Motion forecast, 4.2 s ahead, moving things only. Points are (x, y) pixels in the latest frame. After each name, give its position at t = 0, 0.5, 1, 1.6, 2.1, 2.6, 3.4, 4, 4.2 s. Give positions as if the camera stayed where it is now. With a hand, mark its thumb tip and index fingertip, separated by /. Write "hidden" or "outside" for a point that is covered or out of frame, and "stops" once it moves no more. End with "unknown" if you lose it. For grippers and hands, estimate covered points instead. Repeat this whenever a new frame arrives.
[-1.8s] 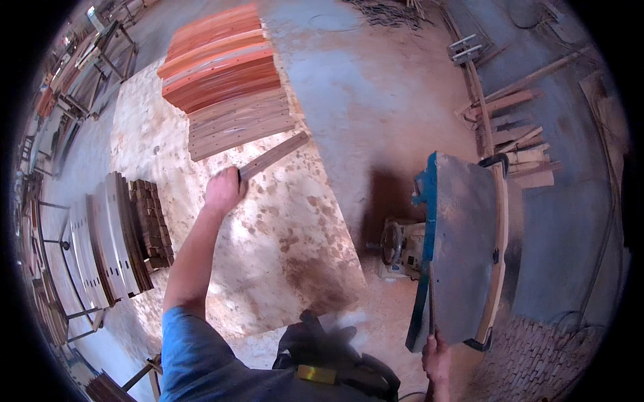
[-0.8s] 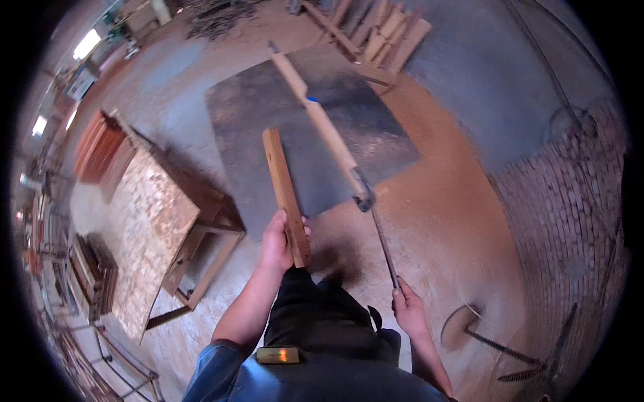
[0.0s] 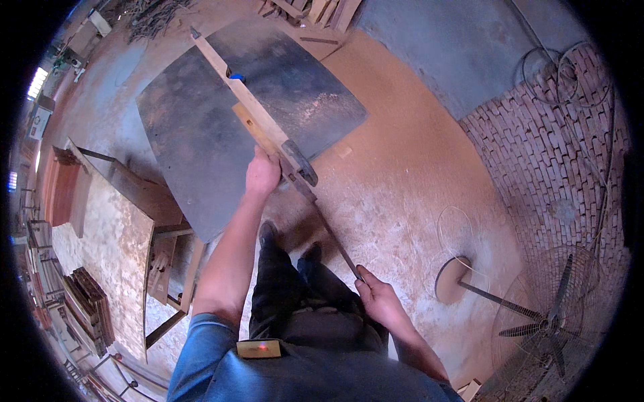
thin wooden push stick: (339, 244) (313, 214) (282, 172) (242, 121) (241, 149) (267, 161) (213, 157) (180, 182) (169, 188)
brown wooden slat with holes: (273, 151) (254, 130) (235, 102) (213, 70) (195, 74) (121, 208) (82, 320) stops
left hand: (273, 153)/(263, 152) (255, 129)/(247, 132) (234, 103)/(232, 107) (214, 70)/(211, 75) (199, 84)/(203, 81) (130, 220)/(130, 215) (91, 327)/(90, 328) (81, 251)/(74, 246) (94, 218)/(86, 214)
right hand: (359, 283)/(360, 266) (332, 251)/(335, 236) (297, 206)/(304, 197) (252, 145)/(262, 141) (253, 176)/(261, 167) (289, 188)/(295, 179) (228, 184)/(234, 175) (188, 206)/(197, 196) (168, 215)/(184, 206)

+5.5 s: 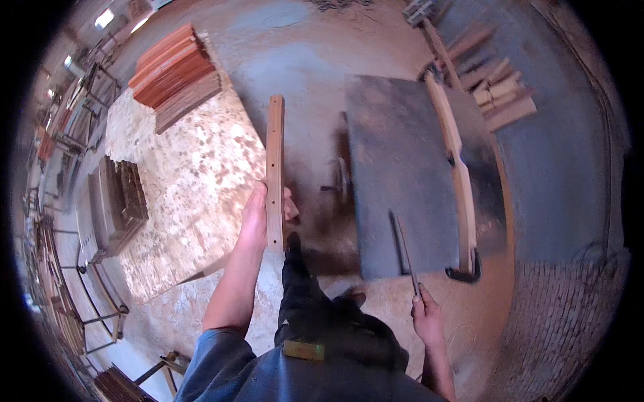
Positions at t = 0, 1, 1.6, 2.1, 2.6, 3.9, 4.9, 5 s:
thin wooden push stick: (408, 257) (444, 327) (445, 306) (448, 267) (447, 224) (426, 233) (371, 182) (360, 166)
brown wooden slat with holes: (276, 172) (440, 225) (439, 215) (435, 178) (427, 142) (346, 153) (97, 212) (98, 208)
left hand: (260, 182)/(278, 183) (443, 232)/(433, 224) (441, 218)/(430, 214) (436, 178)/(427, 176) (429, 143)/(422, 145) (344, 163)/(345, 167) (102, 223)/(100, 225) (100, 221)/(98, 222)
right hand: (415, 299)/(419, 287) (439, 361)/(440, 350) (444, 338)/(445, 327) (449, 299)/(448, 292) (450, 258)/(449, 253) (429, 268)/(431, 261) (375, 208)/(388, 207) (368, 200)/(378, 201)

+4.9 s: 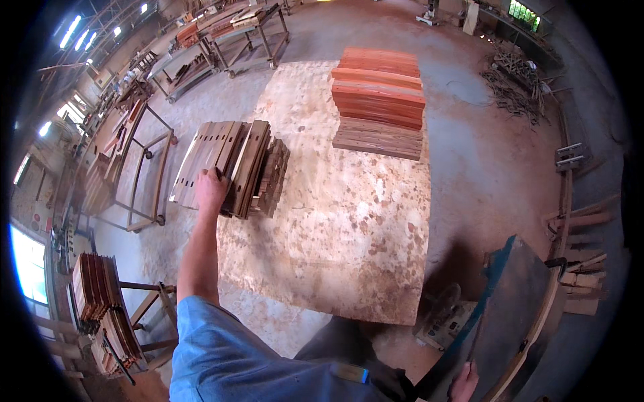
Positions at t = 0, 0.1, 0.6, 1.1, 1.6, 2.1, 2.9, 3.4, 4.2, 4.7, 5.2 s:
thin wooden push stick: (476, 339) (478, 321) (462, 316) (453, 335) (454, 339) (444, 381) outside outside outside outside (475, 393)
gray-brown wooden slat with holes: (375, 152) (375, 152) (375, 152) (378, 156) (389, 170) (442, 284) (460, 395) (477, 378) (485, 368) (499, 351) (513, 324)
left hand: (221, 177)/(216, 175) (220, 172)/(215, 170) (346, 157)/(346, 142) (364, 164)/(365, 148) (373, 182)/(368, 179) (430, 297)/(436, 292) (454, 400)/(459, 385) (477, 382)/(477, 371) (484, 372)/(483, 362) (499, 352)/(496, 348) (514, 325)/(510, 320)
right hand: (466, 361)/(469, 360) (467, 351)/(467, 350) (455, 347)/(455, 343) (443, 361)/(442, 362) (441, 368)/(446, 365) outside outside outside outside outside outside

